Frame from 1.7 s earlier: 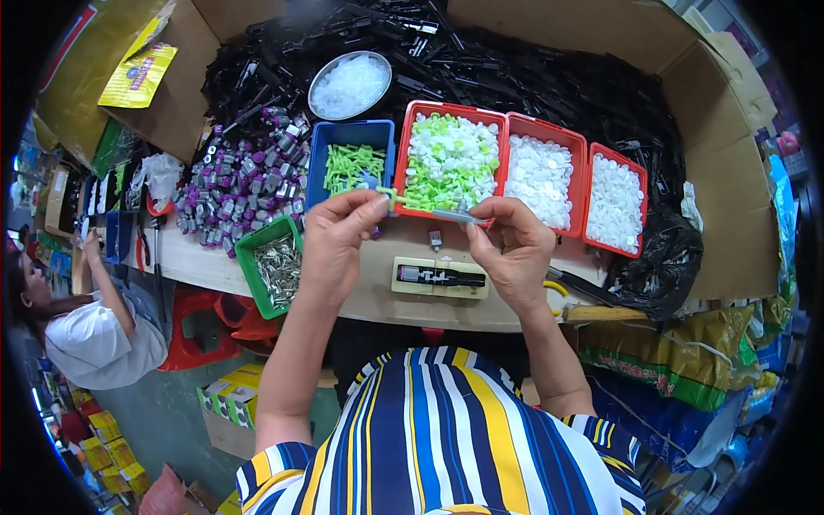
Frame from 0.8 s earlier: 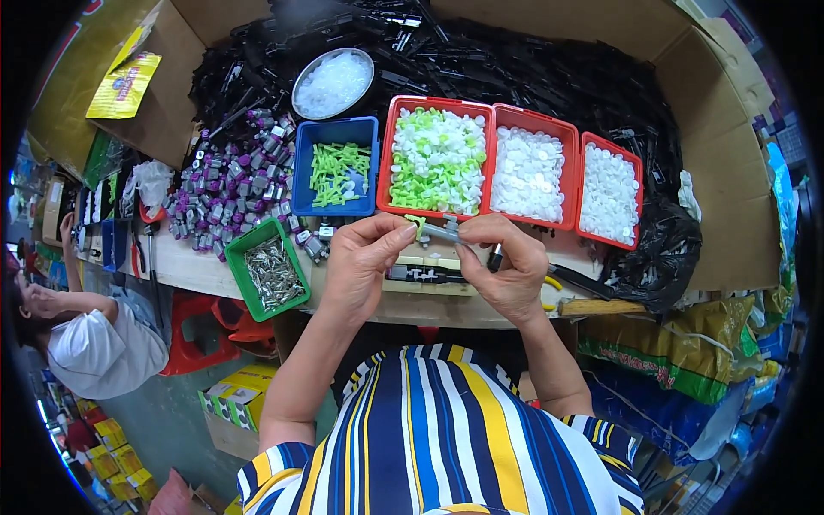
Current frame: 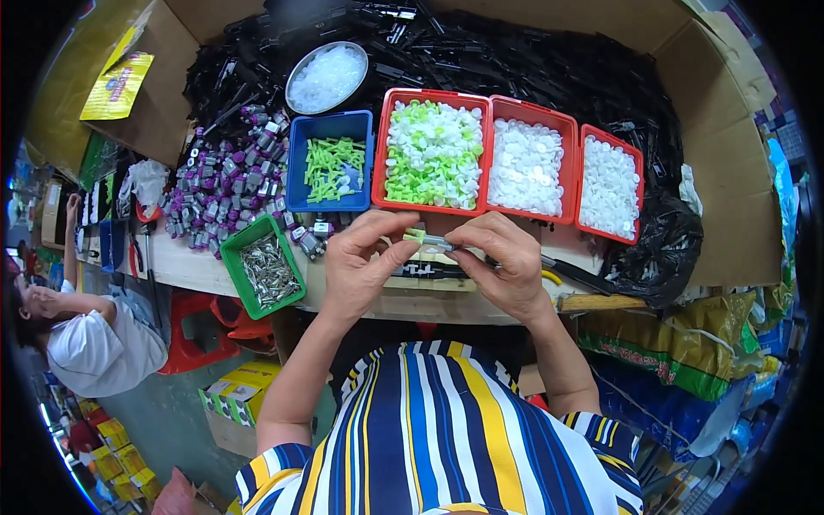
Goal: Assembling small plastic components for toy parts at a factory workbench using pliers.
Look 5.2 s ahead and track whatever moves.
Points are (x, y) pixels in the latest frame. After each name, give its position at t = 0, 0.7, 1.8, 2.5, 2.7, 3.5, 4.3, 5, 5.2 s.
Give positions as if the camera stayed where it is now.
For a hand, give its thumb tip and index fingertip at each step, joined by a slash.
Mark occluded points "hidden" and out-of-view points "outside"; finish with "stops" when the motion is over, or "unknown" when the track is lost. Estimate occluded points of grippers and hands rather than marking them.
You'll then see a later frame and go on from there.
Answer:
green plastic rod: (415, 236) (433, 258) (432, 267) (435, 268) (434, 270) (434, 268) (434, 268) hidden hidden
grey plastic sleeve: (438, 242) (449, 259) (458, 268) (452, 270) (451, 270) (459, 270) (459, 270) hidden hidden
black plastic cover half: hidden hidden hidden hidden hidden hidden hidden (412, 224) (434, 258)
left hand: (411, 237)/(410, 221) (425, 252)/(426, 244) (420, 270)/(413, 246) (426, 297)/(430, 279) (426, 296)/(430, 279) (426, 296)/(428, 279) (391, 290)/(394, 275) (414, 231)/(427, 212) (434, 272)/(451, 264)
right hand: (454, 254)/(452, 237) (455, 275)/(456, 248) (474, 286)/(476, 261) (464, 288)/(464, 268) (466, 289)/(465, 264) (493, 268)/(495, 249) (562, 93)/(564, 78) (442, 265)/(455, 233) (467, 268)/(463, 227)

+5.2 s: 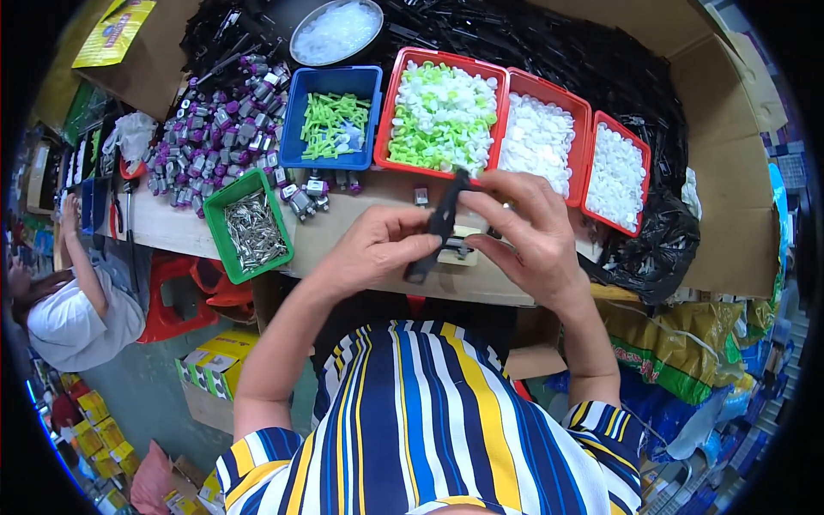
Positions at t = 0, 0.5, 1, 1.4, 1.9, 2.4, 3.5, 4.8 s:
black plastic cover half: (439, 225) (442, 233) (422, 238) (424, 239) stops
small black-handled hammer: (586, 265) (586, 265) (586, 265) (586, 265) (531, 232) (518, 263) (467, 254) (505, 274)
left hand: (438, 241)/(454, 236) (385, 186)/(396, 177) (363, 218)/(362, 203) (390, 243)/(387, 225) (422, 261)/(428, 242) (421, 258)/(429, 240) (431, 271)/(433, 245) (421, 263)/(427, 240)
right hand: (472, 240)/(475, 195) (466, 256)/(468, 228) (444, 257)/(446, 232) (444, 256)/(443, 229) (534, 238)/(536, 218) (511, 274)/(506, 242) (478, 255)/(459, 209) (481, 269)/(472, 235)

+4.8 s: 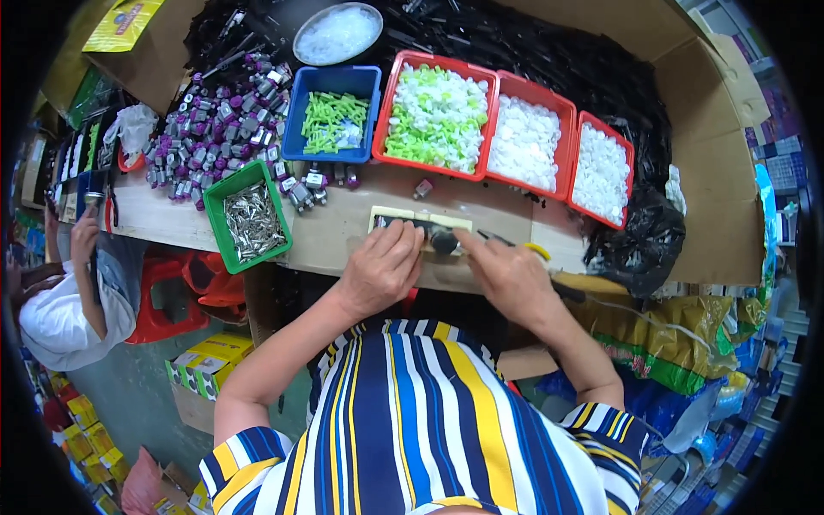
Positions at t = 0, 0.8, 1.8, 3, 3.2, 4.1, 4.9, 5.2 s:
black toy housing with motor: (420, 230) (420, 230) (413, 225) (443, 293) (447, 290) (379, 335) hidden hidden
black plastic cover half: (420, 228) (420, 228) (412, 225) (441, 290) (445, 288) (380, 333) hidden hidden
small black-handled hammer: (496, 259) (501, 249) (549, 232) stops
yellow-handled pliers: (520, 248) (520, 248) (517, 249) (494, 296) (500, 291) (461, 317) (506, 239) (507, 238)
left hand: (414, 255)/(420, 232) (412, 249)/(421, 228) (415, 200)/(429, 198) (453, 309)/(456, 281) (457, 305)/(461, 276) (399, 342)/(409, 348) (240, 80)/(235, 59) (206, 84)/(212, 71)
right hand: (472, 259)/(463, 226) (481, 257)/(478, 226) (524, 274)/(527, 259) (499, 304)/(482, 276) (502, 306)/(486, 279) (481, 316)/(482, 311) (522, 282)/(529, 257) (479, 245)/(475, 223)

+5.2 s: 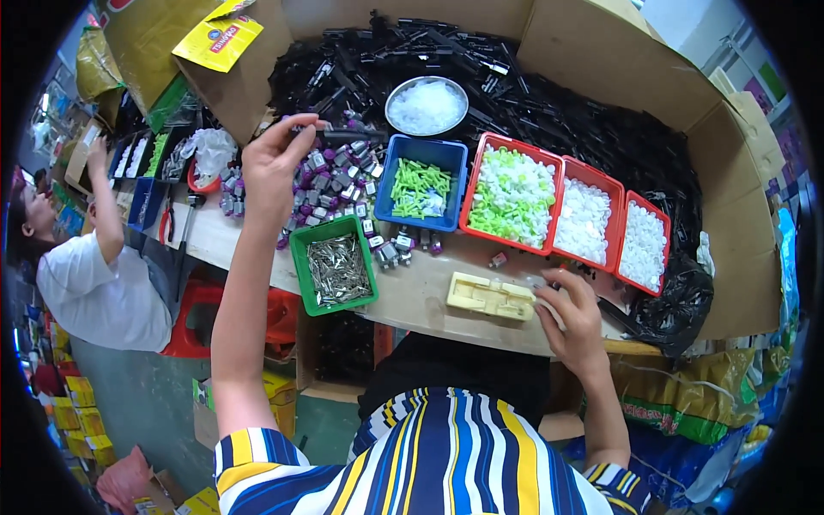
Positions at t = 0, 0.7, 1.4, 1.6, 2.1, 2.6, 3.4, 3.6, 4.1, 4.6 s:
black plastic housing half: (348, 135) (507, 279) (516, 273) (495, 290) (494, 285) stops
small motor with purple cap: (497, 260) (497, 260) (497, 260) (497, 260) (497, 260) (497, 260) (482, 287) (469, 287) stops
left hand: (315, 128)/(321, 117) (469, 290)/(471, 248) (488, 338)/(491, 309) (459, 318)/(466, 299) (464, 318)/(467, 296) (461, 318)/(469, 297) (459, 308)/(463, 286) (455, 304)/(457, 285) (462, 316)/(468, 294) (450, 308)/(456, 290)
right hand: (541, 309)/(541, 290) (520, 301)/(518, 288) (511, 301)/(515, 278) (508, 319)/(495, 296) (500, 322)/(486, 295) (515, 316)/(504, 301) (488, 302)/(490, 282) (475, 302)/(476, 280) stops

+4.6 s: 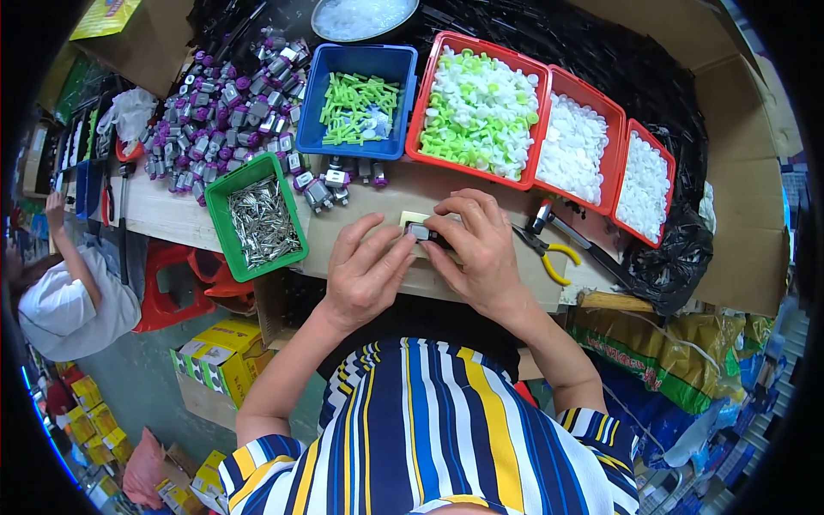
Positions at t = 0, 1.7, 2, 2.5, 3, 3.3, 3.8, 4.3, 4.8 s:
small green plastic gear: hidden (465, 142) (475, 155) (406, 241) (405, 256) (410, 260) (418, 263) (421, 270) (442, 241)
small metal pin: hidden hidden (278, 212) (363, 242) (397, 259) (404, 260) (414, 265) (423, 271) (442, 241)
left hand: (405, 256)/(410, 236) (286, 230)/(279, 215) (271, 216)/(264, 210) (347, 246)/(341, 243) (392, 264)/(384, 258) (398, 264)/(391, 258) (412, 277)/(406, 269) (426, 289)/(424, 248) (418, 271)/(414, 229)
right hand: (432, 246)/(433, 223) (468, 142)/(466, 135) (476, 160)/(478, 150) (412, 247)/(412, 231) (416, 263)/(415, 247) (421, 262)/(419, 248) (427, 271)/(429, 256) (435, 275)/(434, 265) (454, 249)/(452, 236)

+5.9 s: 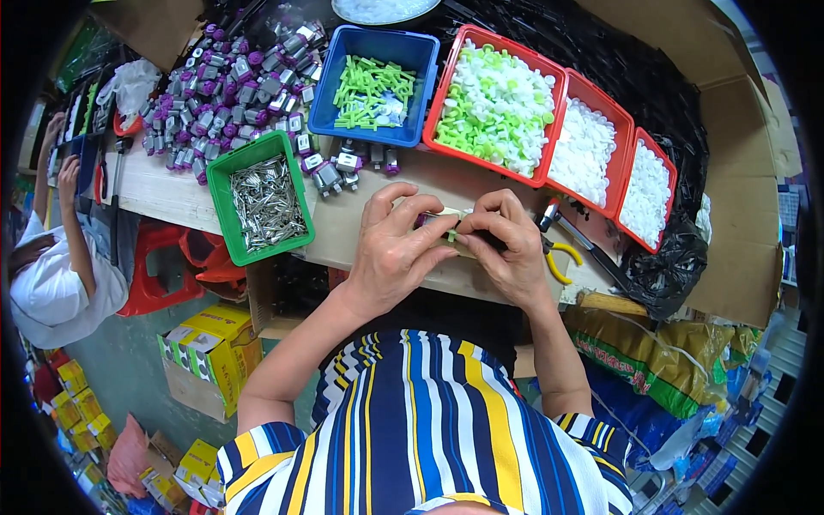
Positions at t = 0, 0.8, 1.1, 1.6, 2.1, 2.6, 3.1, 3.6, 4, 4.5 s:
small white plastic gear: hidden hidden hidden hidden hidden hidden hidden hidden (558, 155) (462, 224)
left hand: (443, 252)/(451, 219) (442, 265)/(447, 237) (443, 260)/(447, 235) (438, 260)/(444, 235) (255, 203)/(247, 191) (258, 199)/(250, 197) (323, 217)/(317, 215) (416, 251)/(423, 241) (411, 256)/(421, 245) (402, 263)/(402, 258)
right hand: (461, 241)/(464, 228) (468, 233)/(468, 223) (465, 235)/(468, 222) (552, 184)/(552, 173) (566, 164)/(571, 155) (562, 163)/(565, 153) (565, 163)/(567, 157) (562, 163)/(564, 155) (562, 163)/(564, 154) (466, 233)/(474, 212)

